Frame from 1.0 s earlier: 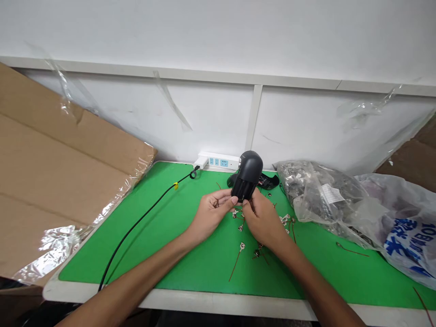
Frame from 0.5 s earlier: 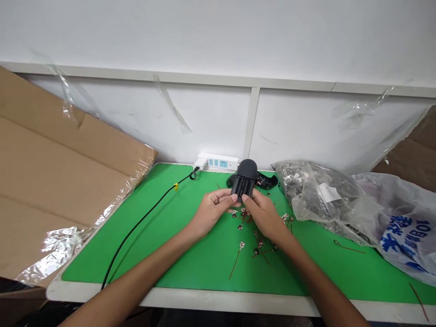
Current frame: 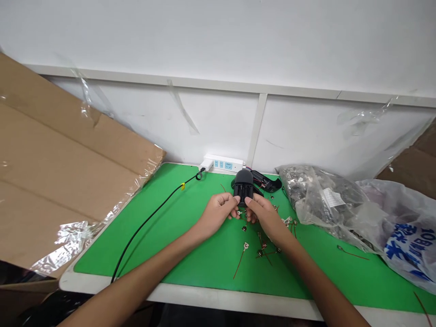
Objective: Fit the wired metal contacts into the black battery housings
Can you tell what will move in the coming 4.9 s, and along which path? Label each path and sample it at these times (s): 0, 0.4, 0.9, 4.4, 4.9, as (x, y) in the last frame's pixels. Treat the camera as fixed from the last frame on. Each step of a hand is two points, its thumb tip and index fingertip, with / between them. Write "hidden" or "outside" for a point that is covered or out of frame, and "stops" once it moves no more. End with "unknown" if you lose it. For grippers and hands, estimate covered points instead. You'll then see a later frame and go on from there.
black battery housing: (243, 187) (243, 187) (238, 178) hidden hidden
black battery housing: hidden hidden hidden (245, 190) (249, 181)
left hand: (242, 197)/(237, 211) (241, 194)/(238, 211) (234, 194)/(230, 210) (38, 265)/outside (178, 201)/(173, 183)
right hand: (245, 199)/(247, 209) (246, 198)/(245, 207) (258, 191)/(247, 206) (252, 204)/(255, 190) (256, 194)/(263, 183)

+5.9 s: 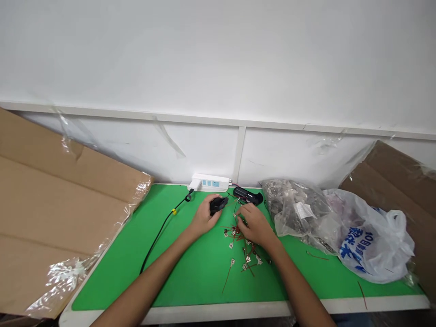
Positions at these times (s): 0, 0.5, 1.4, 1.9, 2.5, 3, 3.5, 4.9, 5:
black battery housing: (218, 204) (222, 207) (221, 207) (222, 209) (227, 213) (229, 216) (234, 217) stops
left hand: (220, 210)/(218, 197) (221, 214)/(222, 198) (220, 209)/(220, 198) (222, 212)/(223, 200) (229, 220)/(233, 208) (230, 223)/(234, 209) (231, 227)/(236, 207) (230, 228)/(237, 208) (228, 225)/(235, 207)
right hand: (240, 220)/(236, 218) (235, 220)/(239, 217) (237, 208)/(235, 207) (228, 214)/(227, 217) (231, 217)/(232, 221) (232, 217)/(233, 222) (237, 213)/(238, 217) (236, 215)/(237, 219) (235, 217)/(235, 220)

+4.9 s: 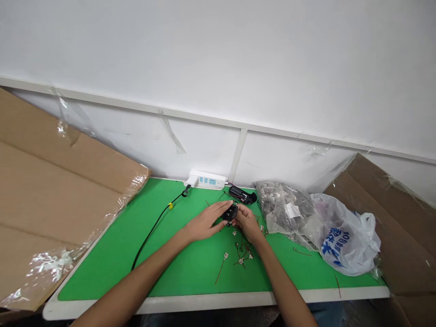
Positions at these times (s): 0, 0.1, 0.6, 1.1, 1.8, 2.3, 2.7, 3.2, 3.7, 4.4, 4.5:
black battery housing: (230, 213) (229, 213) (222, 215) (224, 223) (225, 224) (225, 218) (226, 209) (229, 214) stops
metal contact with red wire: hidden hidden (222, 216) (225, 223) (226, 224) hidden hidden hidden hidden hidden hidden
left hand: (226, 223)/(234, 204) (224, 220)/(232, 203) (223, 217)/(224, 201) (227, 223)/(229, 211) (229, 223)/(232, 211) (229, 217)/(230, 206) (226, 220)/(228, 199) (228, 224)/(230, 201) (229, 226)/(233, 207) stops
right hand: (233, 211)/(233, 215) (231, 212)/(231, 215) (235, 214)/(233, 207) (228, 226)/(225, 215) (228, 226)/(228, 221) (229, 218)/(230, 211) (245, 206)/(236, 209) (232, 212)/(231, 216) stops

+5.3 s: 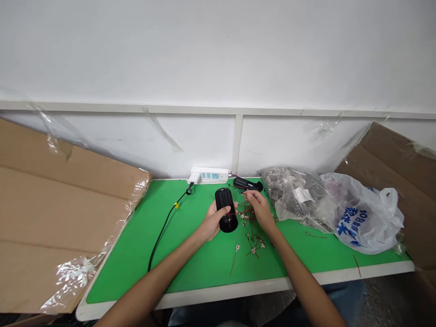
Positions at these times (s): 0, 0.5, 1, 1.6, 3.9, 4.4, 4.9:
black battery housing: (226, 210) (223, 205) (225, 205) (222, 200) (223, 209) (219, 203) (220, 207)
metal contact with red wire: (230, 215) hidden hidden (221, 204) hidden hidden hidden
left hand: (231, 206)/(230, 200) (230, 204)/(224, 194) (231, 204)/(226, 195) (219, 195)/(225, 197) (228, 203)/(224, 198) (227, 199)/(222, 192) (226, 197)/(224, 193)
right hand: (250, 193)/(245, 194) (264, 187)/(259, 187) (263, 188)/(259, 187) (249, 208)/(245, 205) unknown

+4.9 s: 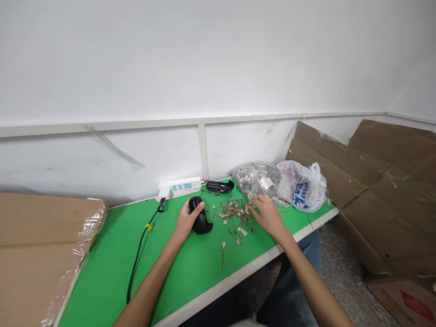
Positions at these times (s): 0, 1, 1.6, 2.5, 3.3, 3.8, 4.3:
black battery housing: (200, 215) (202, 219) (202, 220) (202, 221) (198, 228) stops
metal contact with dark wire: hidden hidden hidden (202, 188) (194, 202) stops
left hand: (204, 204)/(200, 201) (206, 206)/(203, 205) (202, 205)/(202, 203) (199, 204)/(205, 201) (194, 205)/(201, 206) stops
right hand: (251, 208)/(248, 208) (247, 211)/(249, 211) (248, 208)/(247, 206) (215, 191)/(210, 185) (196, 206)/(195, 206) stops

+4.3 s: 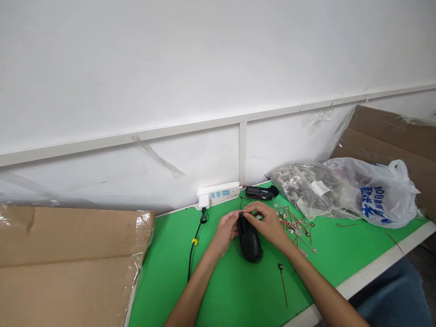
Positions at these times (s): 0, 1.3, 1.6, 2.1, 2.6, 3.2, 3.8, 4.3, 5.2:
black battery housing: (249, 238) (246, 243) (249, 245) (252, 250) (251, 249) (243, 218) (253, 221) (242, 216) (246, 209)
metal contact with dark wire: (241, 208) (246, 219) hidden hidden hidden hidden hidden hidden hidden
left hand: (241, 213)/(245, 214) (237, 227)/(242, 219) (239, 229)/(243, 221) (242, 228)/(245, 222) (242, 226)/(243, 221) (228, 211)/(228, 208) (242, 217)/(254, 220) (235, 213)/(247, 212) (244, 217)/(237, 204)
right hand: (247, 215)/(244, 214) (251, 220)/(247, 220) (252, 229)/(249, 231) (249, 228)/(252, 232) (247, 225)/(250, 231) (242, 232)/(246, 205) (256, 221)/(255, 206) (254, 206)/(250, 204) (260, 207)/(261, 212)

